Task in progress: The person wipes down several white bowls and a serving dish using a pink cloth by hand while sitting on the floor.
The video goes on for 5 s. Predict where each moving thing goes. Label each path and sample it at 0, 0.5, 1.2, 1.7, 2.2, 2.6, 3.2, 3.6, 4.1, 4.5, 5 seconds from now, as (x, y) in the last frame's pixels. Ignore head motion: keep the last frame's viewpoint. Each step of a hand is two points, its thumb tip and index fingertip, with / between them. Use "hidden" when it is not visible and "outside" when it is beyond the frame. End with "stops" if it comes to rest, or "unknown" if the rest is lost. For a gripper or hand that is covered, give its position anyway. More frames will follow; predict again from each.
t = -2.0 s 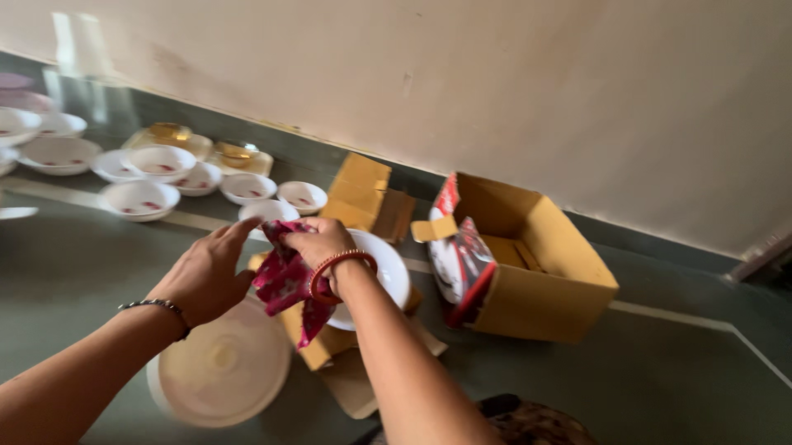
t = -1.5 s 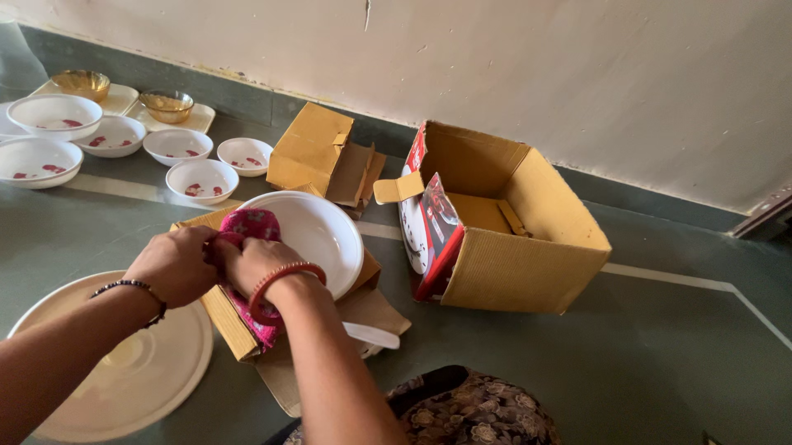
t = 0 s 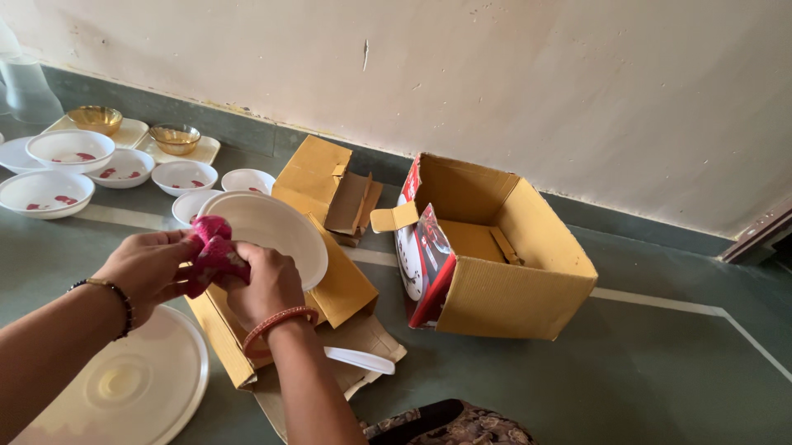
pink floral cloth: (212, 252) (228, 244) (210, 257) (233, 210) (160, 201) outside (18, 85) outside outside outside outside
white serving bowl: (262, 241) (268, 237) (283, 256) (277, 247) (187, 170) outside outside outside outside outside outside
left hand: (198, 238)/(211, 242) (207, 237)/(216, 240) (193, 269)/(201, 257) (196, 245)/(191, 242) (127, 113)/(182, 156) outside/(31, 8) outside outside outside outside outside
right hand: (219, 274)/(218, 251) (223, 265)/(236, 243) (218, 287)/(235, 281) (247, 239)/(251, 228) (149, 215)/(167, 214) outside (2, 69)/(67, 81) outside outside outside outside

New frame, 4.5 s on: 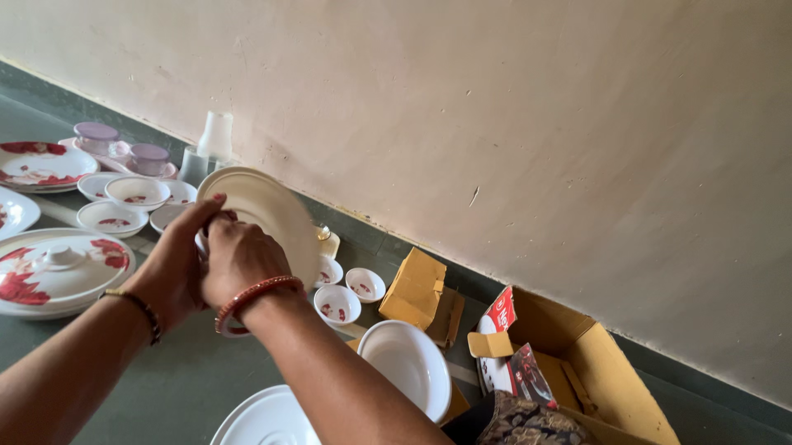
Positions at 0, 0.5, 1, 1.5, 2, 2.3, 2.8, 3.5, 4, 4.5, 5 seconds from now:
pink floral cloth: (224, 220) (233, 262) (262, 266) (249, 273) (192, 317) (210, 274) (253, 254) (169, 354) (188, 346) (214, 325) (222, 346)
white serving bowl: (257, 235) (239, 252) (239, 275) (244, 286) (219, 270) (198, 260) (206, 270) (218, 261) (225, 262) (206, 251) (227, 269)
left hand: (212, 203)/(234, 226) (187, 206)/(216, 235) (190, 227)/(216, 263) (202, 230)/(228, 259) (158, 223)/(193, 246) (179, 240)/(191, 262) (176, 239)/(183, 262) (158, 230)/(182, 253) (177, 237)/(203, 271) (158, 224)/(196, 249) (132, 250)/(151, 272)
right hand: (206, 261)/(212, 234) (237, 255)/(242, 231) (231, 289)/(238, 264) (248, 264)/(268, 257) (152, 292)/(173, 258) (234, 262)/(230, 264) (304, 222)/(303, 227) (212, 323)/(194, 295) (206, 306)/(195, 275) (228, 309)/(212, 282) (238, 326)/(218, 306)

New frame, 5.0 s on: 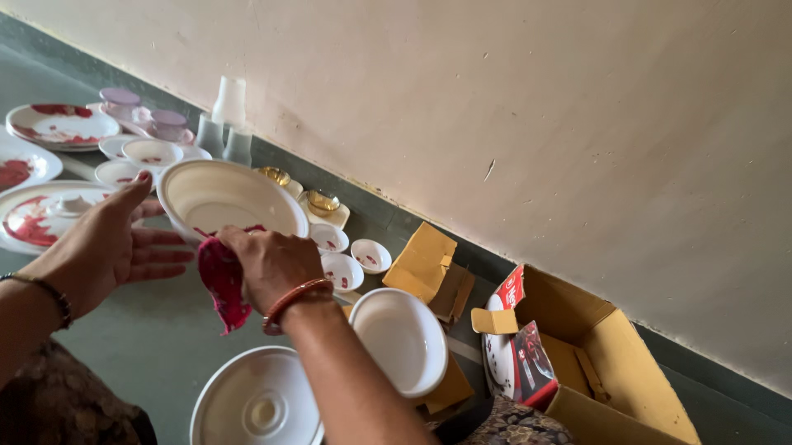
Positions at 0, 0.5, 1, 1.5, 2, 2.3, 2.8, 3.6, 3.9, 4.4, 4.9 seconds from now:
pink floral cloth: (223, 279) (197, 286) (217, 311) (220, 301) (207, 343) (169, 310) (197, 283) (227, 307) (158, 318) (186, 324) (134, 298)
white serving bowl: (231, 206) (194, 212) (195, 250) (241, 247) (219, 277) (228, 281) (215, 267) (194, 281) (182, 278) (175, 275) (200, 271)
left hand: (144, 179)/(165, 208) (128, 240)/(146, 250) (129, 284)/(142, 284) (181, 252)/(196, 247) (147, 253)/(175, 257) (163, 247)/(184, 264) (173, 242)/(214, 260) (124, 243)/(171, 249) (103, 249)/(157, 249) (105, 240)/(154, 248) (147, 249)/(188, 272)
right hand: (239, 263)/(222, 241) (205, 276)/(188, 264) (210, 321)/(196, 307) (223, 315)/(227, 289) (213, 292)/(217, 275) (165, 279)/(186, 251) (183, 303)/(179, 293) (209, 285)/(222, 267) (128, 302)/(139, 262) (131, 327)/(152, 292) (162, 309)/(160, 301)

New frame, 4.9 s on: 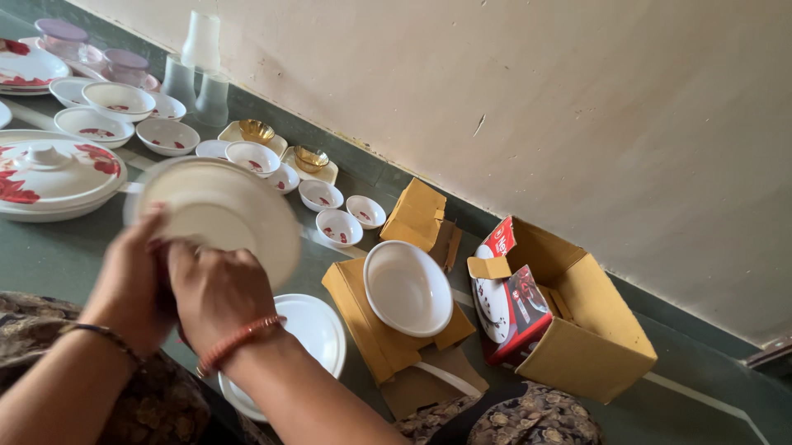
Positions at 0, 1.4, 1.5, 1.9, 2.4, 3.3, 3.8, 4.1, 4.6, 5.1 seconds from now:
pink floral cloth: (163, 251) (211, 306) (244, 283) (256, 175) (215, 244) (244, 260) (265, 220) (237, 250) (208, 212) (212, 220)
white serving bowl: (215, 227) (216, 244) (220, 248) (210, 260) (201, 261) (225, 265) (216, 235) (222, 270) (226, 227) (215, 215)
left hand: (164, 205)/(201, 230) (162, 200)/(225, 233) (171, 206)/(205, 242) (190, 215)/(176, 239) (93, 192)/(154, 221) (149, 194)/(168, 250) (110, 175)/(158, 205) (166, 207)/(209, 216) (144, 174)/(173, 186) (131, 180)/(172, 192)
right hand: (193, 261)/(188, 254) (183, 258)/(217, 267) (206, 238)/(229, 240) (207, 194)/(206, 169) (245, 175)/(249, 162) (263, 161)/(263, 192) (289, 147)/(291, 175) (260, 172)/(271, 183) (162, 243)/(144, 203) (214, 151)/(234, 153)

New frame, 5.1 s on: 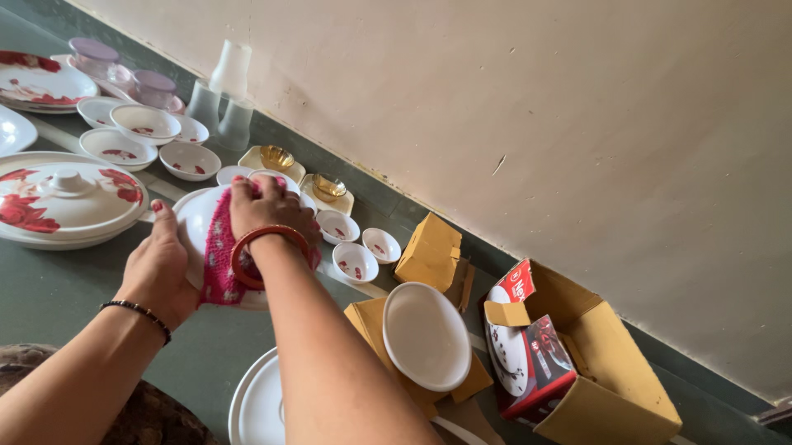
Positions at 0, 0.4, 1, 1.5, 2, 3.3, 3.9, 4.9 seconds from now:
pink floral cloth: (229, 250) (209, 227) (223, 262) (202, 215) (227, 285) (230, 281) (213, 237) (206, 281)
white serving bowl: (233, 245) (235, 243) (225, 260) (227, 239) (224, 288) (218, 298) (220, 256) (218, 293)
left hand: (152, 205)/(191, 217) (143, 211)/(173, 229) (136, 207)/(185, 211) (149, 193)/(183, 198) (179, 216)/(211, 232) (191, 214)/(184, 265) (120, 243)/(139, 239) (153, 225)/(174, 258)
right hand: (239, 180)/(258, 180) (148, 253)/(147, 242) (186, 169)/(200, 171) (152, 268)/(150, 217) (186, 169)/(200, 204) (244, 189)/(255, 209) (146, 260)/(168, 213) (182, 190)/(197, 205)

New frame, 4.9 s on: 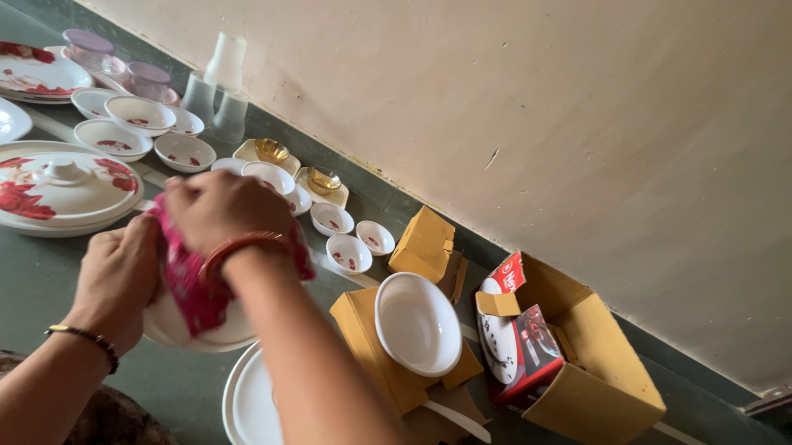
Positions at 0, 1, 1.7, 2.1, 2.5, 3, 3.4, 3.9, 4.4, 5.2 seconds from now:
pink floral cloth: (198, 272) (219, 283) (234, 252) (202, 248) (214, 256) (221, 290) (221, 319) (230, 346) (317, 260) (321, 280)
white serving bowl: (210, 284) (214, 302) (221, 251) (208, 258) (217, 239) (253, 244) (254, 239) (253, 233) (252, 261) (284, 289)
left hand: (145, 218)/(166, 250) (183, 218)/(181, 257) (155, 218)/(188, 224) (144, 217)/(179, 218) (151, 206)/(188, 212) (238, 277)/(245, 247) (234, 320)/(260, 284) (231, 264)/(217, 247) (218, 262)/(238, 275) (225, 237)/(267, 269)
right hand: (173, 183)/(189, 198) (212, 194)/(215, 207) (200, 195)/(218, 186) (169, 224)/(188, 189) (259, 201)/(280, 207) (298, 238)/(257, 220) (279, 272)/(264, 273) (271, 291)/(278, 293) (266, 261)/(332, 230) (284, 266)/(317, 228)

